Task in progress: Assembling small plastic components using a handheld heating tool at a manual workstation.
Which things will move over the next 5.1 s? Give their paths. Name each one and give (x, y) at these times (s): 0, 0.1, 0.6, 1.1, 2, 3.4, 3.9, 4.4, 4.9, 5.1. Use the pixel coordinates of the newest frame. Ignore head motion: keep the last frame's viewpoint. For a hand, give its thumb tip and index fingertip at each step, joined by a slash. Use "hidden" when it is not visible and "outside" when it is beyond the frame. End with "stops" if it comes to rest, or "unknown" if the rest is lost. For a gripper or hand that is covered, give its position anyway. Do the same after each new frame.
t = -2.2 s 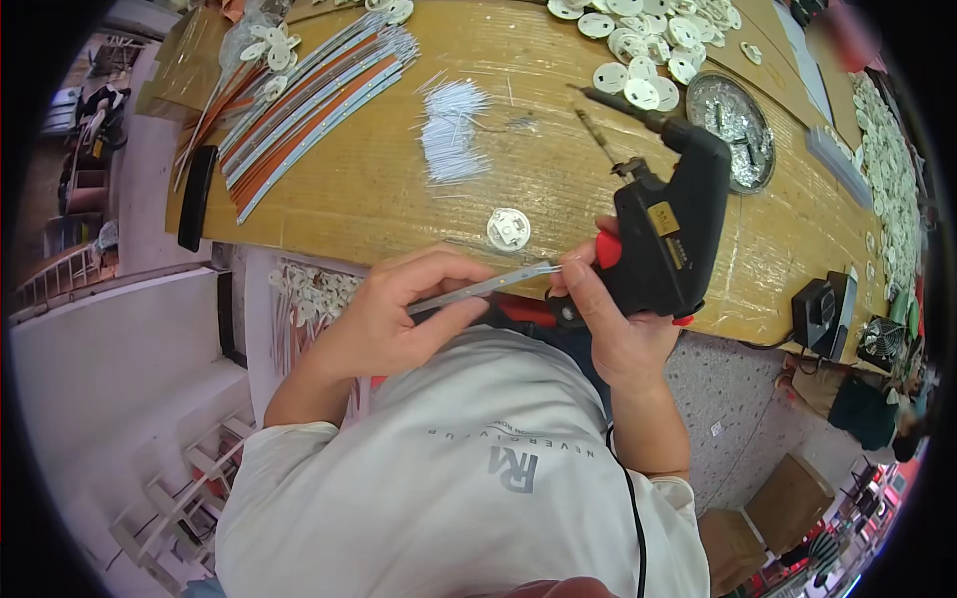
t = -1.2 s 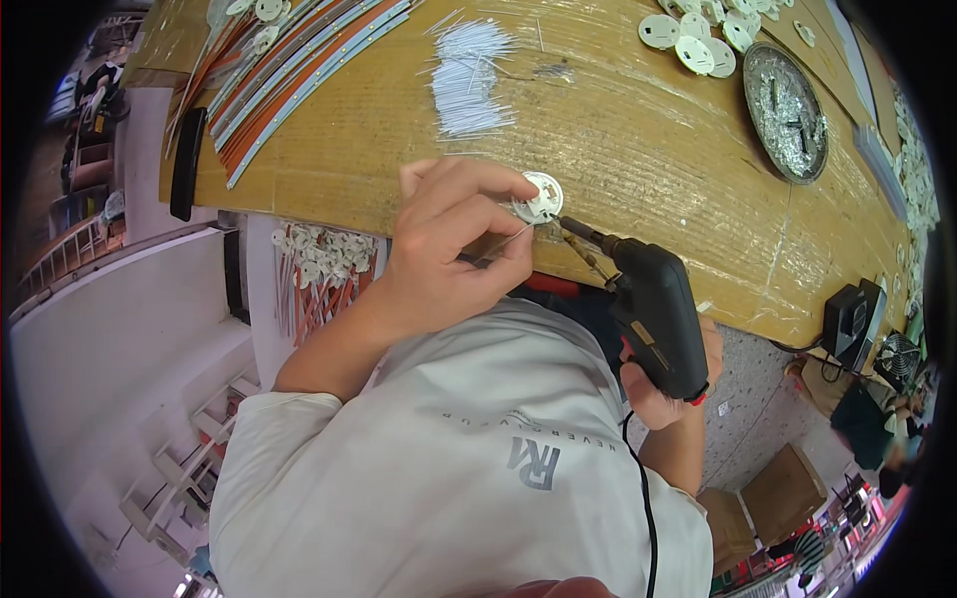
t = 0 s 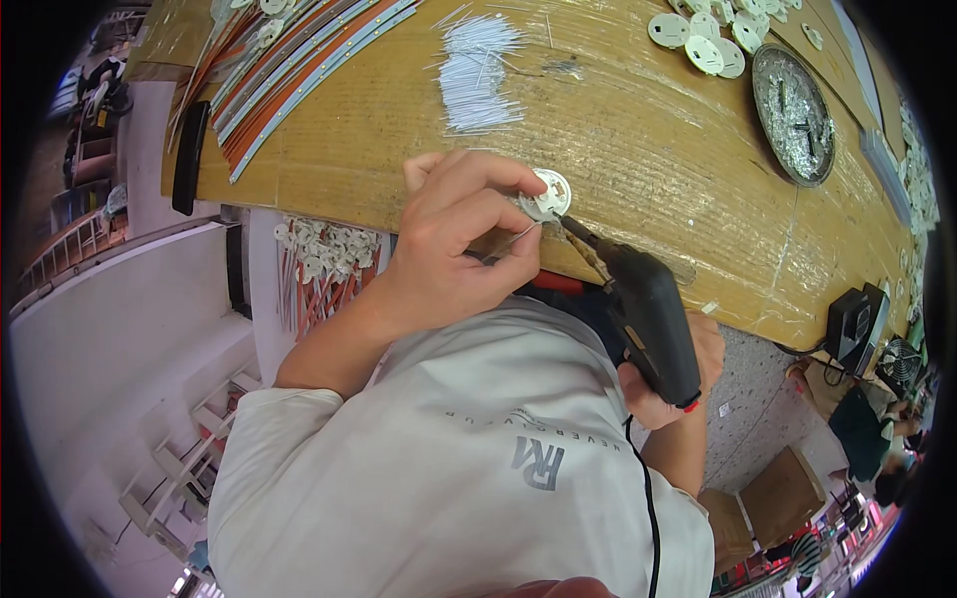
black soldering gun: (650, 320) (673, 321) (712, 312) (708, 215) (730, 196) (733, 221) (709, 206) (760, 242) stops
white plastic disc: (546, 194) (545, 194) (545, 195) (546, 194) (538, 203) (565, 205) stops
LED strip with wire leads: (483, 257) (482, 257) (483, 258) (485, 257) (479, 242) (492, 293) stops
left hand: (526, 231)/(524, 231) (524, 231)/(522, 232) (524, 233)/(521, 231) (530, 234)/(523, 230) (524, 223)/(523, 218) (523, 220)/(539, 211) (531, 211)/(544, 204) (532, 200)/(538, 198) stops
right hand: (640, 360)/(648, 344) (638, 369)/(646, 345) (651, 356)/(652, 328) (606, 259)/(630, 202) (652, 245)/(652, 191) (686, 271)/(667, 206) (660, 259)/(645, 192) (715, 283)/(699, 218) stops

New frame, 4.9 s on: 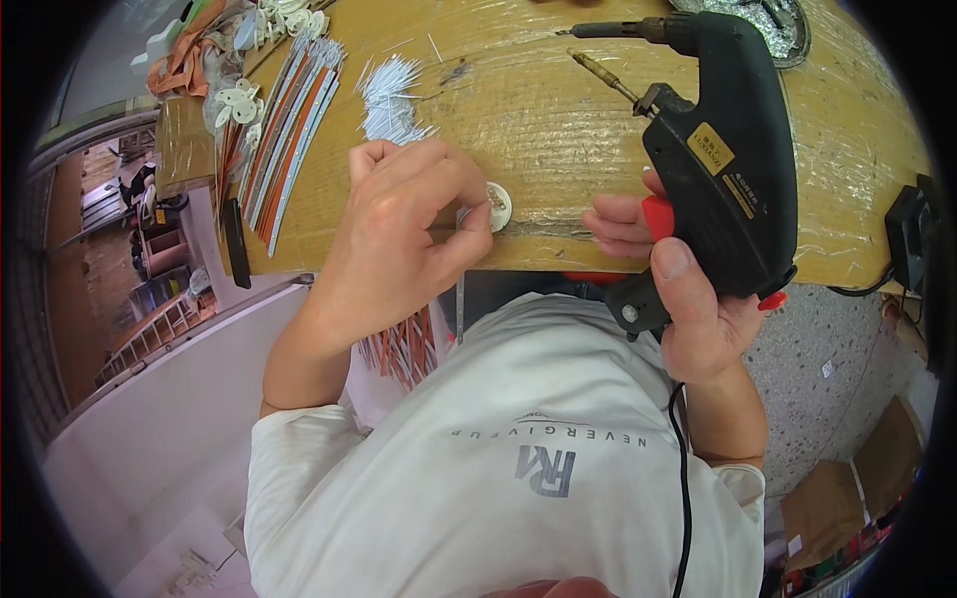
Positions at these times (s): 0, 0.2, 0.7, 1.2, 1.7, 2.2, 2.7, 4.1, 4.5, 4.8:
black soldering gun: (727, 164) (723, 166) (702, 205) (647, 248) (640, 253) (637, 254) (643, 243) (689, 235) (718, 197) (784, 154)
white plastic disc: (493, 206) (492, 206) (493, 207) (493, 209) (494, 208) (495, 209) (495, 209) (486, 213) (438, 234) (358, 289)
LED strip with wire leads: (461, 302) (459, 303) (458, 304) (459, 304) (459, 306) (459, 306) (459, 307) (460, 315) (413, 328) (312, 366)
right hand: (674, 243)/(650, 167) (672, 244)/(649, 167) (666, 306)/(650, 224) (634, 332)/(636, 328) (630, 335)/(639, 338) (627, 334)/(637, 338) (632, 320)/(625, 312) (664, 324)/(645, 263) (686, 304)/(665, 237) (765, 251)/(720, 189)

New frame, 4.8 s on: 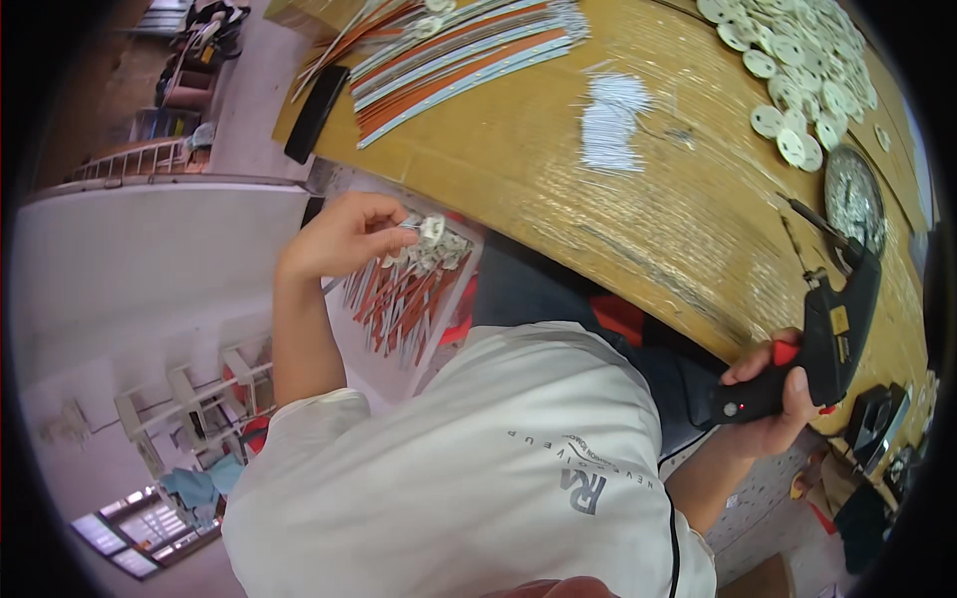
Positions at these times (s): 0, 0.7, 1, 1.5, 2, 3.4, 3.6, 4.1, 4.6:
black soldering gun: (837, 326) (840, 311) (838, 322) (844, 335) (843, 327) (843, 324) (842, 325) (741, 328) (734, 329)
white plastic disc: (766, 121) (766, 121) (766, 121) (759, 131) (644, 234) stops
left hand: (416, 239)/(407, 241) (396, 244)/(394, 240) (558, 230)/(574, 193) (755, 159)/(783, 124) (634, 261)/(653, 219) (594, 188)/(600, 188) (595, 189)/(602, 187) (625, 227)/(629, 220) (626, 231)/(626, 225)
right hand: (804, 373)/(788, 324) (811, 353)/(798, 310) (807, 360)/(796, 304) (810, 363)/(798, 305) (810, 361)/(800, 303) (808, 364)/(801, 302) (805, 365)/(801, 304) (707, 374)/(713, 357) (702, 376)/(709, 354)

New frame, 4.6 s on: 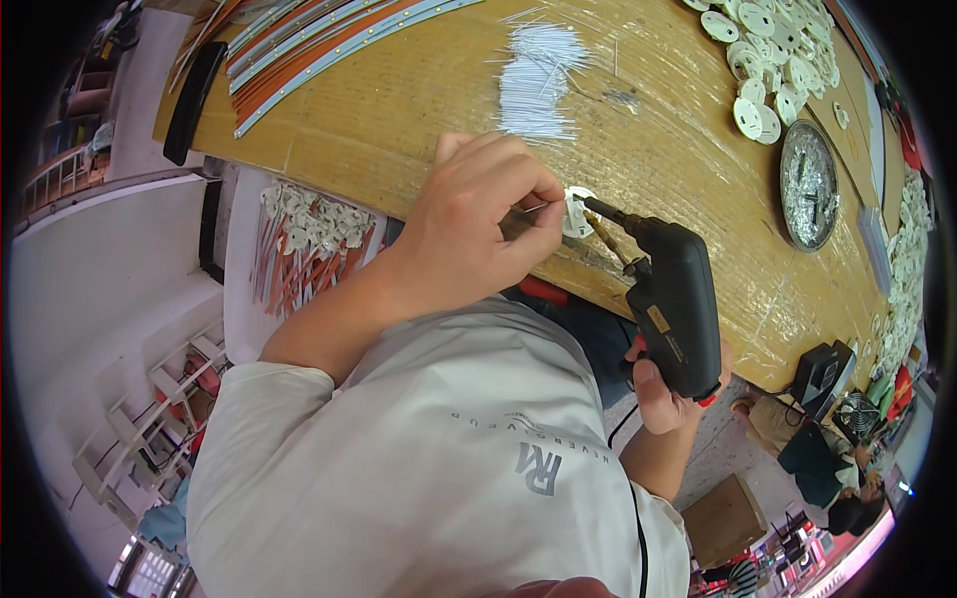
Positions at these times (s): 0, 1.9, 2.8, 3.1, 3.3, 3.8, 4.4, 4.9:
black soldering gun: (677, 308) (697, 306) (705, 248) (712, 238) (690, 217) (705, 235) (696, 234) (688, 231)
right hand: (645, 360)/(651, 333) (656, 356)/(654, 341) (658, 307)/(634, 218) (655, 307)/(631, 211) (649, 282)/(631, 201) (661, 293)/(650, 216) (653, 295)/(640, 219) (646, 294)/(637, 221)

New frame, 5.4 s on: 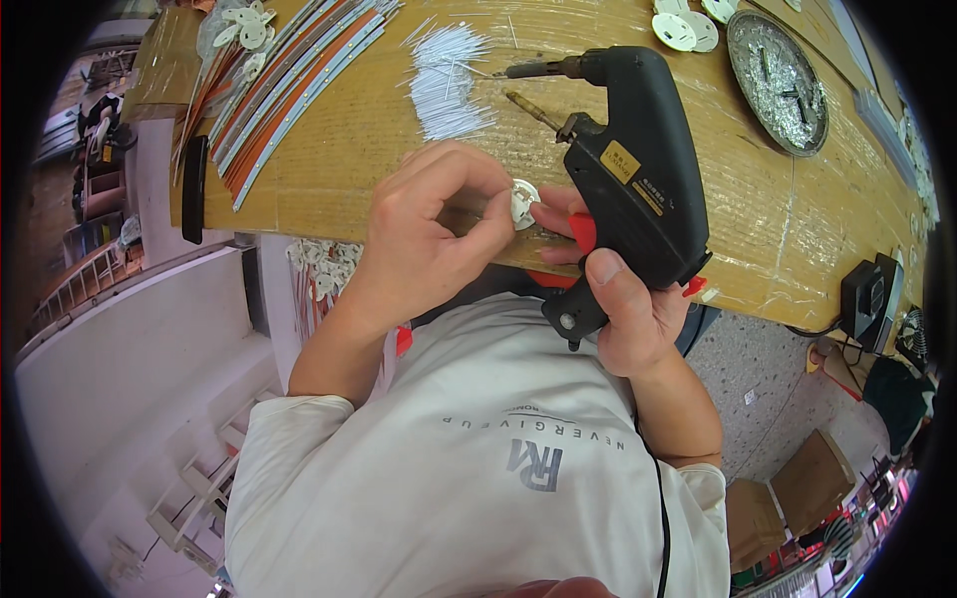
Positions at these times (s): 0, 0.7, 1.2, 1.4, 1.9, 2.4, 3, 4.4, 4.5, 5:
black soldering gun: (639, 173) (635, 173) (635, 174) (634, 175) (689, 207) (669, 266) (669, 265) (690, 262) (689, 262) (711, 276)
white plastic disc: (520, 203) (519, 204) (519, 204) (519, 205) (517, 212) (518, 213) (519, 213) (519, 212) (519, 212) (534, 238)

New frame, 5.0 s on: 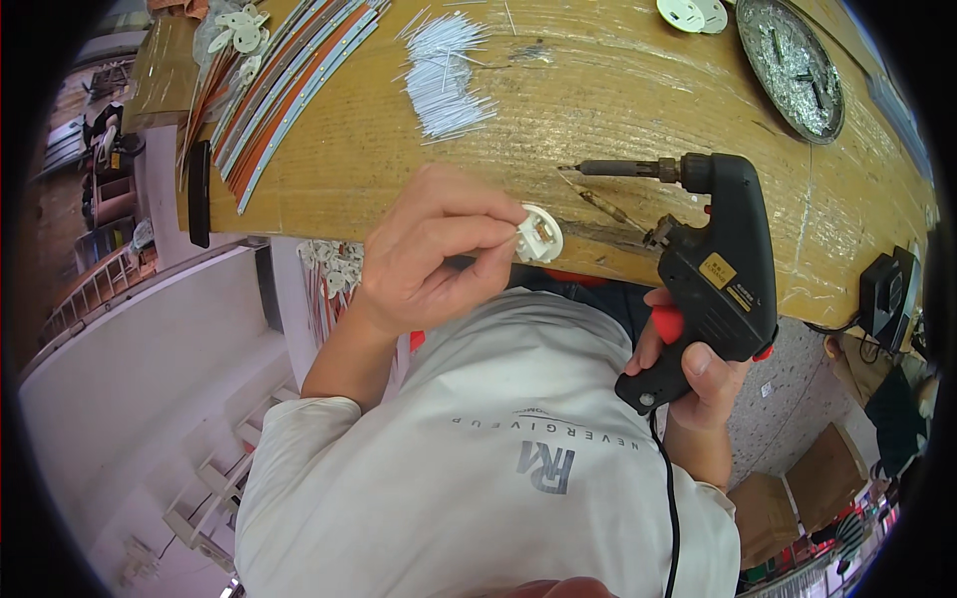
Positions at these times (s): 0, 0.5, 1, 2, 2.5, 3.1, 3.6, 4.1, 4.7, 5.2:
black soldering gun: (727, 272) (727, 277) (743, 270) (788, 266) (775, 214) (697, 226) (686, 220) (727, 237) (680, 293) (670, 300)
white plastic disc: (538, 235) (542, 259) (529, 198) (523, 190) stops
LED strip with wire leads: hidden hidden hidden (358, 331) (529, 296) (496, 315) (499, 304) (469, 272) (480, 262) (482, 262)
left hand: (513, 227)/(510, 222) (522, 257)/(509, 260) (523, 176)/(532, 161) (403, 181)/(404, 179) (492, 310)/(491, 305) (551, 334)/(561, 315) (555, 313)/(556, 300) (513, 238)/(505, 239) stops
right hand: (697, 354)/(680, 277) (696, 357)/(678, 277) (717, 342)/(685, 272) (682, 315)/(708, 237) (632, 281)/(665, 193) (582, 298)/(603, 214) (583, 289)/(610, 213) (667, 309)/(666, 232) (661, 360)/(667, 325) (659, 360)/(670, 333)

